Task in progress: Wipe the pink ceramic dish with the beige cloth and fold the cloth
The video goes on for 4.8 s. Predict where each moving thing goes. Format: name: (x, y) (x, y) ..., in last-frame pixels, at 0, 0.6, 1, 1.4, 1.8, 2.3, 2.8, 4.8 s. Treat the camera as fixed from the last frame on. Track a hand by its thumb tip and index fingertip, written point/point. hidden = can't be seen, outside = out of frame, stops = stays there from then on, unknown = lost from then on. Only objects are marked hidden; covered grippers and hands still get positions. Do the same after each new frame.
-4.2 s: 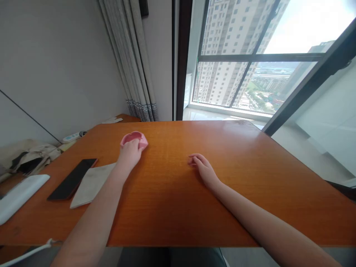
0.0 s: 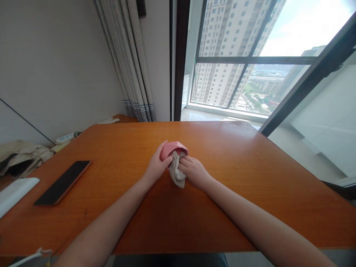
left hand: (171, 155)/(167, 141) (172, 154)/(161, 143) (171, 155)/(164, 140) (176, 156)/(167, 143) (175, 155)/(164, 142) (172, 154)/(163, 140) (169, 155)/(168, 143) (169, 150)/(167, 150)
right hand: (178, 170)/(176, 169) (178, 168)/(177, 170) (182, 168)/(181, 169) (182, 167)/(180, 169) (182, 166)/(181, 167) (181, 169)/(180, 170) (181, 172)/(179, 172) (180, 168)/(174, 158)

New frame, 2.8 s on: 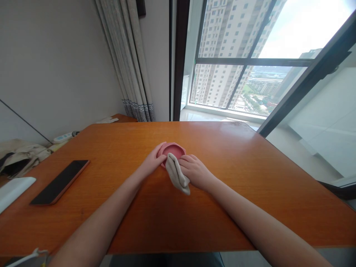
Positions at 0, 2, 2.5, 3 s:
beige cloth: (177, 174) (177, 166) (178, 167) (181, 163)
left hand: (167, 155)/(167, 142) (167, 149)/(165, 150) (168, 149)/(165, 147) (167, 148)/(167, 146)
right hand: (179, 172)/(177, 171) (178, 168)/(172, 158) (177, 169)/(172, 160) (181, 165)/(175, 158)

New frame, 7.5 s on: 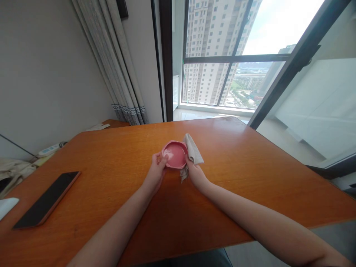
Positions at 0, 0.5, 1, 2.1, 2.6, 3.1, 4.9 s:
pink ceramic dish: (175, 155) (172, 154) (166, 158) (166, 157) (164, 159) (169, 157) (221, 143)
beige cloth: (191, 154) (188, 157) (181, 169) (180, 170) (180, 169) (171, 196) (171, 197)
left hand: (167, 155)/(164, 153) (165, 153)/(162, 148) (157, 154)/(160, 151) (161, 156)/(159, 148) (156, 155)/(156, 151) (163, 156)/(162, 149) (169, 176)/(173, 175)
right hand: (184, 153)/(179, 158) (180, 156)/(178, 155) (180, 153)/(175, 153) (179, 155)/(175, 152) (179, 155)/(174, 154) (183, 153)/(180, 149) (235, 132)/(234, 129)

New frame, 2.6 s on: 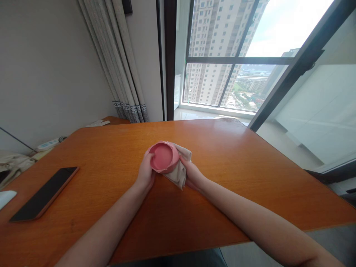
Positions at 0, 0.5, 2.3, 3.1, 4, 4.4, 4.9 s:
pink ceramic dish: (164, 157) (168, 155) (221, 143) stops
beige cloth: (179, 168) (169, 194) (169, 196) (164, 173) (163, 168) (163, 161) (161, 164)
left hand: (155, 153)/(156, 149) (163, 154)/(162, 147) (167, 175)/(172, 173) (143, 156)/(141, 153) (144, 157)/(140, 152) (138, 157)/(135, 146) (173, 173)/(179, 172)
right hand: (178, 154)/(174, 153) (182, 152)/(180, 148) (236, 133)/(235, 130) (185, 164)/(179, 164) (181, 165)/(182, 154) (183, 163)/(185, 154) (176, 171)/(172, 165)

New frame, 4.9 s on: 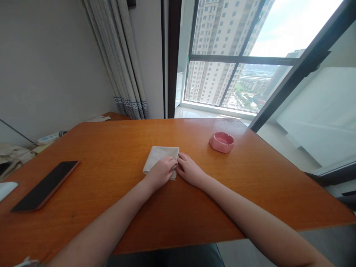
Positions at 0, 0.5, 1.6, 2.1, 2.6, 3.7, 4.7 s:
pink ceramic dish: (221, 142) (221, 142) (221, 142) (221, 142) (221, 142) (220, 141) (129, 139)
beige cloth: (161, 160) (163, 162) (234, 168) (241, 169) stops
left hand: (172, 170)/(179, 169) (171, 163)/(173, 157) (164, 163)/(165, 154) (164, 165)/(169, 159) (163, 167)/(170, 162) (171, 160)/(175, 158) (137, 150)/(133, 146)
right hand: (175, 168)/(172, 162) (182, 163)/(175, 157) (247, 178)/(239, 168) (164, 165)/(152, 152) (161, 164)/(151, 158) (211, 142)/(216, 136) (180, 152)/(176, 149)

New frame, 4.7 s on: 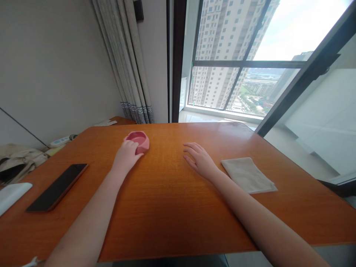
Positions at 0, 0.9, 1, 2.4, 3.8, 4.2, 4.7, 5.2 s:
pink ceramic dish: (137, 142) (124, 148) (121, 148) (121, 148) (122, 147) (123, 148) (176, 150) (180, 154)
beige cloth: (248, 175) (239, 176) (230, 176) (99, 183) (95, 183) stops
left hand: (143, 153)/(140, 150) (132, 151)/(126, 144) (143, 149)/(140, 141) (78, 205)/(100, 183) (139, 146)/(134, 142) (135, 151)/(129, 149) (181, 161)/(179, 160) (186, 165)/(185, 163)
right hand: (186, 156)/(182, 153) (232, 168)/(229, 162) (218, 165)/(219, 164) (187, 153)/(188, 151) (193, 153)/(188, 145) (192, 151)/(188, 146) (193, 145)/(190, 144) (188, 148)/(184, 146)

